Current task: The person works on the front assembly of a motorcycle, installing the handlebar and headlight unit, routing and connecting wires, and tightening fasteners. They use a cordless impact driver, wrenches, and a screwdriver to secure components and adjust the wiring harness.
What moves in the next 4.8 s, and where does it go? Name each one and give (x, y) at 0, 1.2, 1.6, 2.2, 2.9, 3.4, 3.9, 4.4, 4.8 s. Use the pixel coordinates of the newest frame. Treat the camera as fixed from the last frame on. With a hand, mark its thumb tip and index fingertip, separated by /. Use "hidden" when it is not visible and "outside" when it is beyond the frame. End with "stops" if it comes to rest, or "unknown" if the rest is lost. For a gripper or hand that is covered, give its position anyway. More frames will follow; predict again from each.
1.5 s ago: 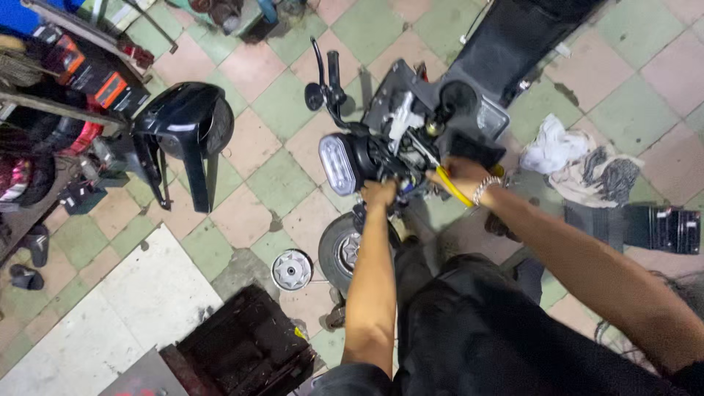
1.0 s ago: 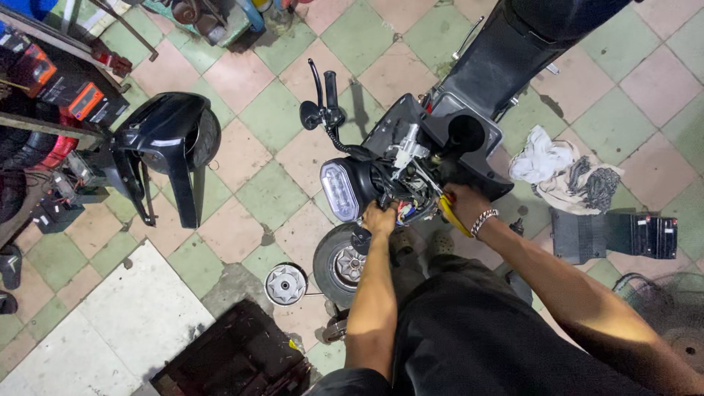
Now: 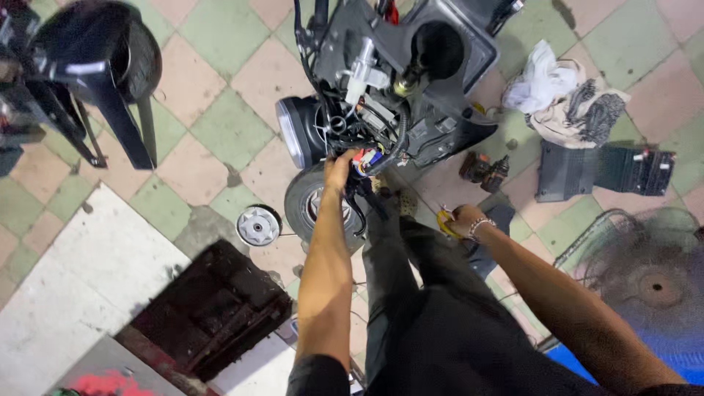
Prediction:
black handlebar and headlight assembly: (312, 130) (313, 158) (315, 157) (301, 179) (302, 213) (340, 241) (328, 251) (322, 219) (286, 242)
red and yellow handled scissors: (445, 220) hidden hidden hidden hidden hidden (422, 177) stops
wiring harness with colored connectors: (367, 160) (382, 172) stops
left hand: (357, 141)/(357, 140) (354, 193)/(357, 193) (280, 156)/(292, 163) (267, 97)/(266, 100) (272, 169)/(282, 180) (355, 240)/(374, 253) (332, 251)/(333, 217) (307, 138)/(316, 139) (234, 149)/(277, 156)
right hand: (437, 222)/(447, 217) (377, 203)/(363, 188) (389, 192)/(374, 182) (363, 199)/(346, 185) (387, 273)/(382, 263) (410, 270)/(436, 246) (341, 169)/(384, 160) (294, 293)/(312, 269) (295, 332)/(312, 300)

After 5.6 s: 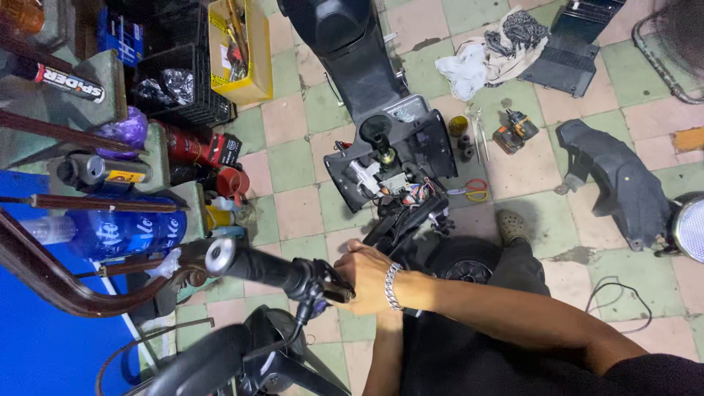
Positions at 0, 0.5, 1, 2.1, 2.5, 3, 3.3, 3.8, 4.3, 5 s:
black handlebar and headlight assembly: (368, 288) (387, 256) (402, 145) (420, 116) (412, 117) (403, 131) (438, 130) (490, 118) (459, 198) (425, 229)
left hand: (344, 273)/(363, 251) (318, 262)/(336, 249) (378, 186)/(369, 173) (381, 211)/(361, 183) (379, 134)/(380, 119) (382, 103)/(397, 99) (370, 205)/(355, 195) (505, 265)/(473, 232) (370, 275)/(388, 252) (331, 301)/(325, 273)
right hand: (333, 300)/(348, 289) (327, 212)/(336, 211) (487, 39)/(479, 53) (529, 39)/(518, 53) (522, 45)/(516, 61) (332, 116)/(309, 92) (355, 53)/(352, 19) (449, 9)/outside (502, 51)/(509, 72) (555, 205)/(567, 228)

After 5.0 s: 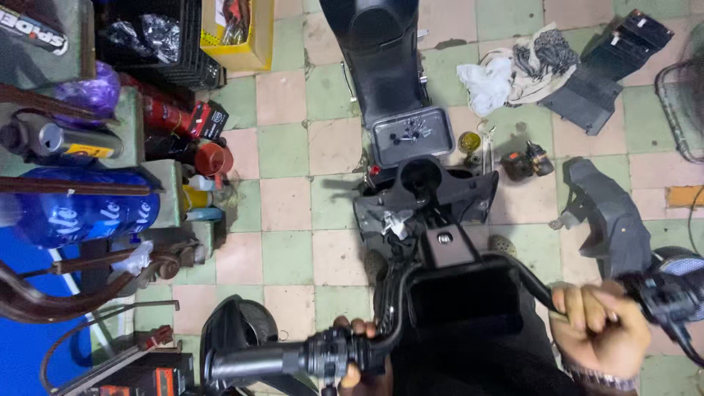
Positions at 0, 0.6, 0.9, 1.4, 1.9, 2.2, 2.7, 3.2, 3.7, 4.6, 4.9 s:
black handlebar and headlight assembly: (462, 297) (468, 310) (452, 302) (450, 264) (439, 214) (438, 230) (356, 200) (385, 195) (403, 184) (379, 176) (396, 171)
left hand: (351, 367)/(341, 324) (347, 383)/(341, 340) (337, 375)/(335, 334) (316, 327)/(321, 285) (285, 171)/(289, 167) (247, 216)/(259, 198) (199, 182)/(220, 173) (206, 187)/(220, 174) (204, 169)/(217, 158) (210, 139)/(229, 132) (220, 122)/(230, 117)
right hand: (607, 299)/(614, 326) (643, 328)/(650, 346) (616, 318)/(626, 340) (612, 255)/(625, 284) (549, 91)/(547, 115) (493, 117)/(495, 123) (364, 70)/(368, 64) (401, 43)/(394, 35) (426, 31)/(420, 25) (408, 48)/(431, 35) (443, 42)/(443, 35)

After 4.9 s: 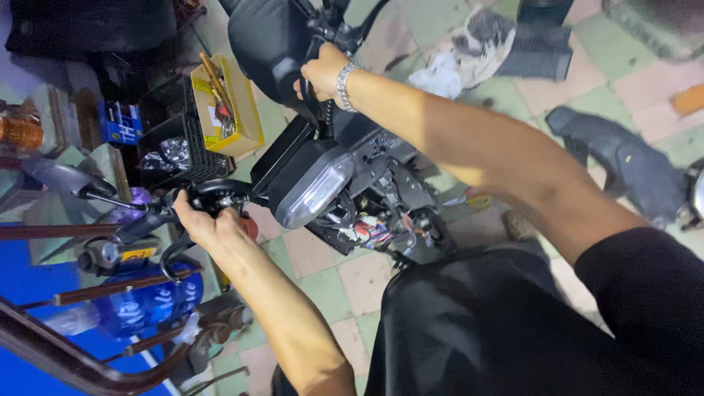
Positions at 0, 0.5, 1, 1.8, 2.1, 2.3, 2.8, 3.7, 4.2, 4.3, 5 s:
black handlebar and headlight assembly: (304, 176) (309, 173) (309, 172) (322, 180) stops
wiring harness with colored connectors: (372, 231) (372, 231) (372, 231) (372, 231) (372, 231) (372, 231) (407, 216) (404, 227) (405, 226) (401, 225) (399, 226)
left hand: (181, 191)/(189, 185) (198, 198)/(200, 192) (198, 173)/(204, 169) (219, 173)/(230, 166) (245, 203)/(253, 199) (349, 232)/(347, 233) (393, 240)/(389, 231) (368, 231)/(369, 226) (375, 251)/(380, 251) (382, 261)/(384, 261) (369, 232)/(371, 231)
right hand: (307, 70)/(308, 65) (305, 62)/(305, 68) (322, 69)/(322, 65) (363, 92)/(373, 98) (392, 160)/(397, 117) (408, 224)/(399, 199) (423, 227)/(407, 201) (414, 216)/(408, 212) (414, 214)/(411, 209) (414, 217)/(409, 211) (398, 240)/(391, 212)

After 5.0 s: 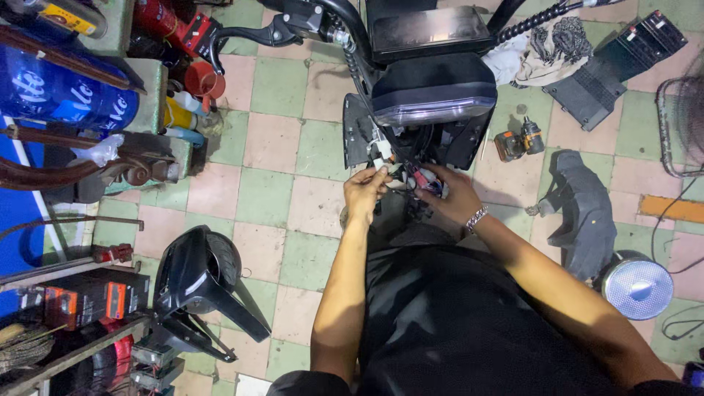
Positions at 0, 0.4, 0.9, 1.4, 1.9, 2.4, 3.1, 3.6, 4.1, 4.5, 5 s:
wiring harness with colored connectors: (426, 181) (433, 179) (432, 180) (430, 179) (425, 180) (416, 202) stops
long silver bolt: hidden hidden hidden hidden hidden hidden hidden hidden (399, 112) (501, 236) (389, 297)
left hand: (385, 169)/(384, 169) (393, 167)/(396, 169) (393, 168)/(394, 169) (391, 162)/(394, 171) (383, 168)/(389, 163) (395, 183)/(381, 169) (530, 184)/(533, 194) (409, 108)/(403, 103) (408, 104)/(401, 105) (499, 227)/(501, 226) (385, 292)/(390, 290)
right hand: (416, 193)/(424, 163) (423, 194)/(432, 166) (422, 195)/(431, 166) (420, 194)/(431, 164) (432, 189)/(436, 157) (502, 153)/(502, 135) (547, 198)/(545, 197) (487, 186)/(483, 185) (489, 203)/(486, 203) (517, 230)/(506, 221) (395, 300)/(388, 300)

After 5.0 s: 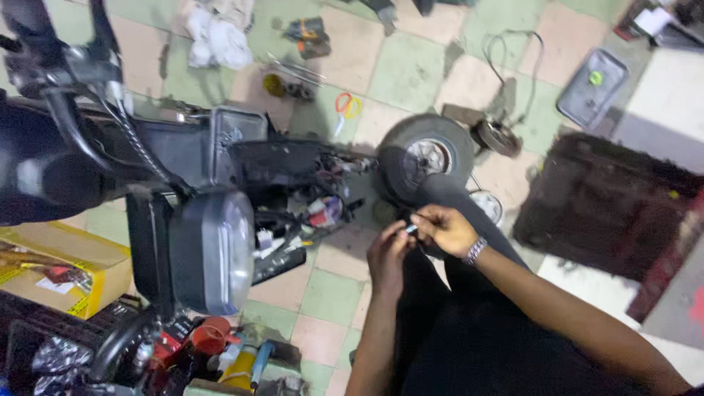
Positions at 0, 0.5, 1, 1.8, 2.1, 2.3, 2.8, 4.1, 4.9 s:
black handlebar and headlight assembly: (198, 251) (198, 251) (198, 251) (198, 251) (198, 251) (198, 251) (198, 251) (117, 226) (106, 259)
long silver bolt: (410, 229) (414, 237) (376, 210) (335, 208) (329, 198) (342, 209) (223, 213) hidden hidden
left hand: (403, 235)/(404, 226) (404, 242)/(403, 233) (372, 221)/(368, 209) (338, 216)/(331, 208) (331, 216)/(324, 211) (332, 216)/(324, 209) (211, 219)/(229, 214) (203, 220)/(194, 218) (223, 236)/(220, 232)
right hand: (415, 222)/(415, 229) (420, 234)/(420, 230) (390, 199)/(391, 209) (340, 194)/(333, 194) (333, 197)/(321, 194) (326, 190)/(330, 195) (230, 186)/(224, 171) (218, 181)/(231, 172) (261, 193)/(234, 184)

